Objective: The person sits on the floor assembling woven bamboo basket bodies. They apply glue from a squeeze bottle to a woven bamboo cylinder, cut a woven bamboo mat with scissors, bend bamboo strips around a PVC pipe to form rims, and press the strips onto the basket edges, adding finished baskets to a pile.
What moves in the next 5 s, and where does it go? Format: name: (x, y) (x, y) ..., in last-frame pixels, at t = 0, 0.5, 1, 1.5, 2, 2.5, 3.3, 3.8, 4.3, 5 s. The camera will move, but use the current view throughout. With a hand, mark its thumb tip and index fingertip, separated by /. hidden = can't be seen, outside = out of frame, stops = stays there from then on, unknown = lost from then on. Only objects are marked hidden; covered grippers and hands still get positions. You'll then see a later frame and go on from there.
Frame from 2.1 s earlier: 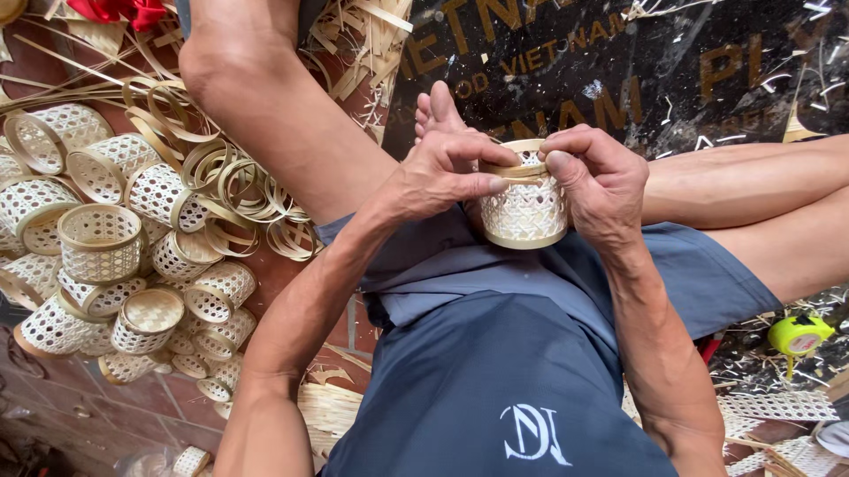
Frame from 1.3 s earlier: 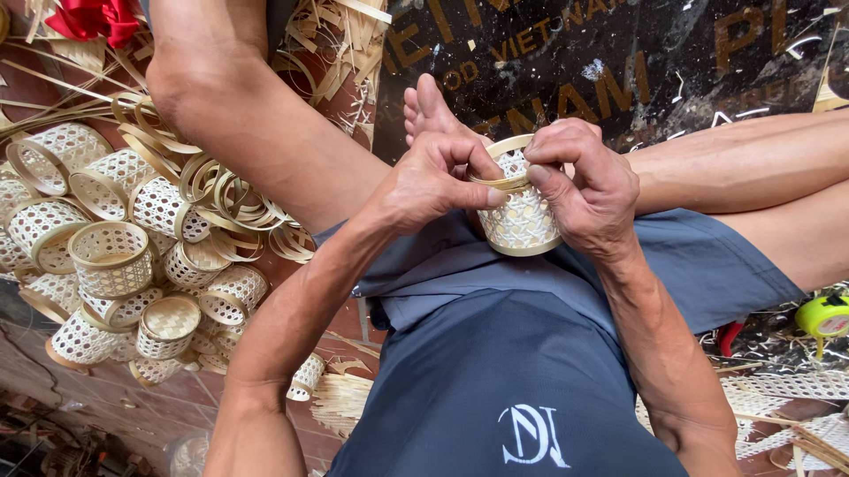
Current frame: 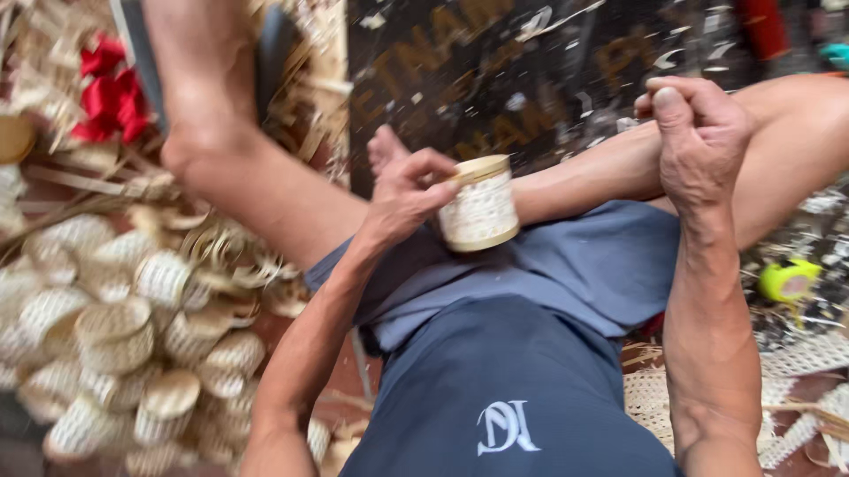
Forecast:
woven bamboo basket with rims: (478, 204) (465, 229) (489, 222) (510, 203) (517, 202) (517, 205) (526, 207) (524, 186) (529, 161) (572, 257)
yellow clothespin: hidden hidden hidden (675, 126) (622, 244) (571, 135) (533, 158) (497, 133) (471, 153) (511, 218)
glue squeeze bottle with red cap: hidden outside hidden hidden hidden hidden hidden hidden outside (701, 265)
left hand: (454, 187)/(452, 177) (441, 210)/(440, 200) (477, 198)/(479, 188) (502, 179)/(502, 168) (510, 179)/(508, 165) (512, 185)/(511, 169) (514, 184)/(510, 173) (490, 165)/(496, 160) (475, 200)/(480, 179) (507, 268)/(512, 245)

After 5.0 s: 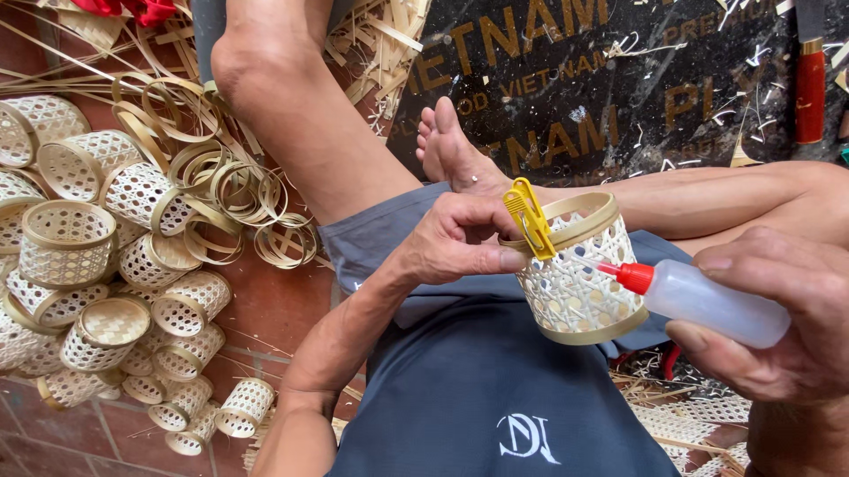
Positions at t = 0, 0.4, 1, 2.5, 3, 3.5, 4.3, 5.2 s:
woven bamboo basket with rims: (578, 269) (593, 265) (604, 254) (529, 147) (181, 260) (209, 306) hidden (208, 331)
yellow clothespin: (529, 219) (542, 222) (547, 211) (488, 135) (161, 251) (200, 308) hidden (197, 334)
glue squeeze bottle with red cap: (706, 301) (705, 301) (735, 294) (757, 157) hidden hidden outside hidden
left hand: (514, 265)/(522, 245) (529, 269)/(534, 251) (533, 260)/(545, 238) (488, 199)/(490, 176) (229, 260)/(219, 260) (240, 312)/(232, 312) (405, 177)/(406, 171) (486, 99)/(477, 95)
right hand: (674, 314)/(727, 255) (666, 313)/(722, 252) (692, 305)/(738, 243) (752, 186)/(772, 140) (434, 48)/(420, 58) (443, 34)/(431, 26) (608, 23)/(582, 6) (433, 103)/(408, 88)

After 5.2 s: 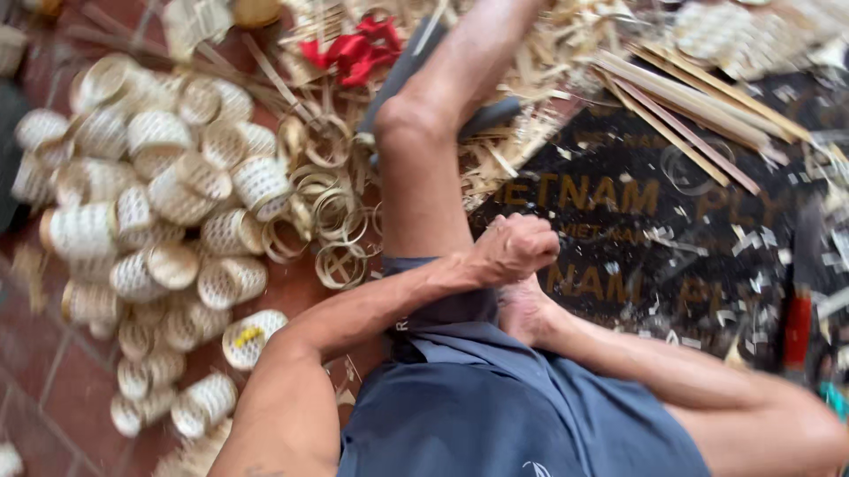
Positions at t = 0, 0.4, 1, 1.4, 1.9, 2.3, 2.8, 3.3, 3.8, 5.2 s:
woven bamboo mat strip: hidden hidden hidden outside outside (576, 380) (525, 205) (620, 254) (657, 276) (624, 344)
left hand: (552, 260)/(546, 254) (563, 290)/(560, 281) (507, 244)/(507, 235) (504, 231)/(505, 223) (543, 293)/(578, 277) (576, 317)/(603, 303) (543, 249)/(561, 260) (630, 302)/(660, 321) (684, 338)/(700, 362) (671, 429)/(690, 430)
right hand: (511, 245)/(495, 225) outside outside outside outside outside/(711, 413) outside outside outside outside/(652, 475)

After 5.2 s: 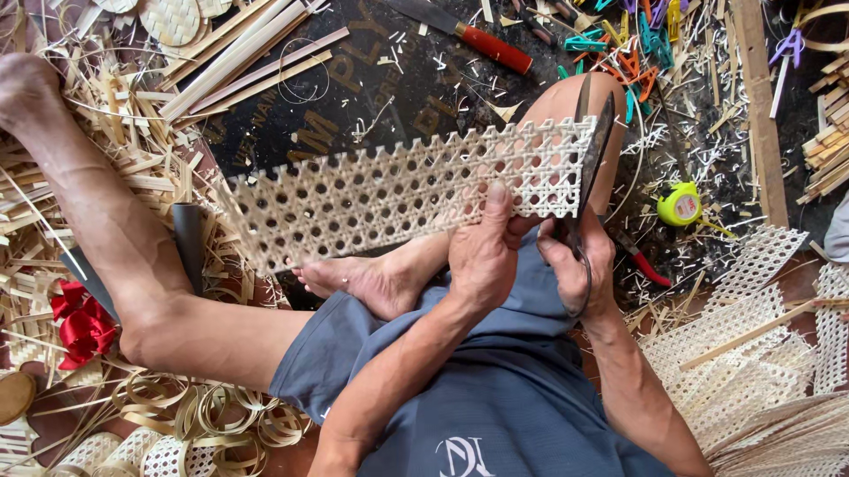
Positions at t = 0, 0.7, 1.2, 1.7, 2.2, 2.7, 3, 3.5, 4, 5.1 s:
woven bamboo mat strip: (405, 192) (332, 185) (353, 184) (334, 208) (309, 179) (364, 246) (380, 241) (408, 270) (374, 255) (387, 235)
black scissors: (588, 186) (742, 128) (731, 134) hidden hidden hidden hidden hidden hidden hidden
thin curved bamboo strip: (639, 159) (639, 159) (630, 132) hidden hidden hidden hidden hidden hidden hidden
left hand: (492, 189)/(511, 167) (389, 193)/(395, 192) (404, 191)/(415, 204) (387, 211)/(397, 215) (355, 174)/(369, 161) (302, 206)/(327, 185) (347, 225)/(330, 193) (412, 314)/(413, 284) (376, 281)/(380, 265) (398, 235)/(408, 229)
right hand: (546, 237)/(549, 216) (733, 165)/(774, 120) (613, 169)/(632, 154) outside (392, 150)/(371, 130) (435, 311)/(414, 302) (425, 264)/(419, 240) (414, 237)/(403, 245) (398, 257)/(390, 219) (407, 255)/(369, 214)

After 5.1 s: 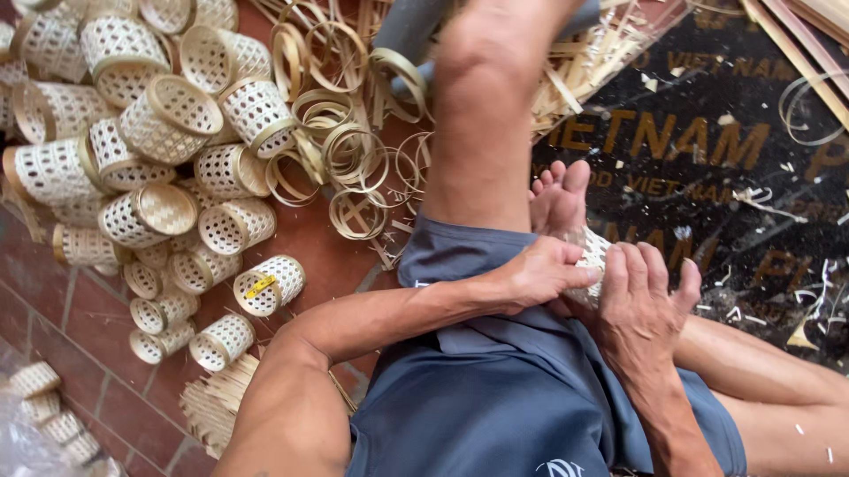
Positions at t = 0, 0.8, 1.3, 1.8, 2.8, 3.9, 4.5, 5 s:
woven bamboo mat strip: (589, 262) (505, 237) (558, 235) (482, 224) (581, 265) (572, 271) (568, 271) (554, 276)
bamboo rim ring: hidden (447, 153) (447, 153) (447, 153) (771, 276) (591, 276) (588, 277) (579, 283)
left hand: (595, 275)/(599, 278) (508, 269)/(494, 212) (575, 262)/(586, 198) (505, 274)/(444, 192) (573, 305)/(583, 214) (566, 304)/(583, 240) (553, 315)/(574, 257) (546, 318)/(581, 277)
right hand: (575, 292)/(619, 247) (535, 279)/(532, 202) (568, 291)/(562, 186) (472, 107)/(475, 109) (698, 245)/(700, 214) (605, 269)/(611, 251) (602, 261)/(604, 244) (591, 261)/(592, 249)

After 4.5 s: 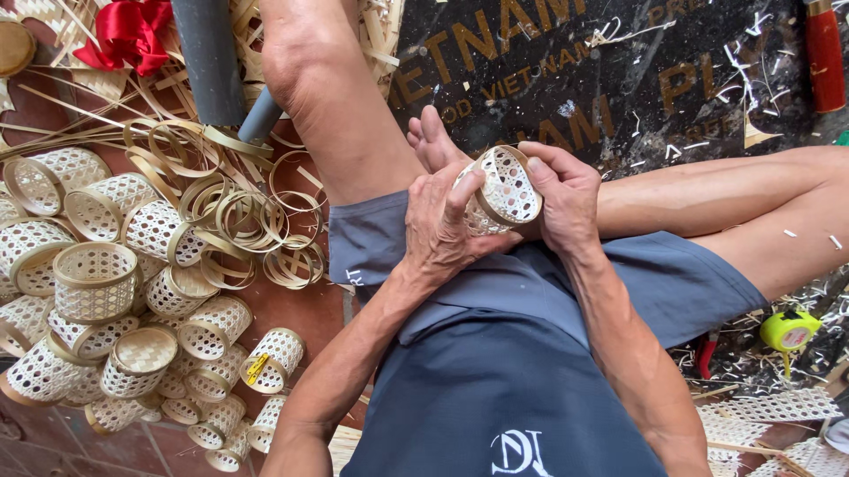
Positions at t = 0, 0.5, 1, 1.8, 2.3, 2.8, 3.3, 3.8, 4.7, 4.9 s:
woven bamboo mat strip: (499, 191) (488, 203) (485, 212) (473, 242) (475, 248) (479, 238) (485, 213) (410, 170) (364, 219) (351, 217)
bamboo rim ring: (509, 187) (504, 197) (496, 207) (472, 207) (473, 216) (474, 209) (498, 192) (362, 188) (346, 242) (333, 240)
left hand: (513, 238)/(477, 178) (506, 245)/(489, 192) (500, 247)/(461, 188) (444, 211)/(458, 193) (444, 217)/(460, 194) (445, 203)/(450, 161) (473, 195)/(488, 171) (390, 212)/(388, 196) (417, 247)/(306, 209) (403, 244)/(288, 206)
right hand: (528, 161)/(522, 144) (520, 167)/(515, 156) (512, 176)/(509, 164) (492, 199)/(495, 186) (497, 207)/(507, 177) (496, 200)/(485, 185) (516, 218)/(521, 215) (455, 206)/(447, 164) (246, 100)/(254, 106) (269, 119)/(273, 115)

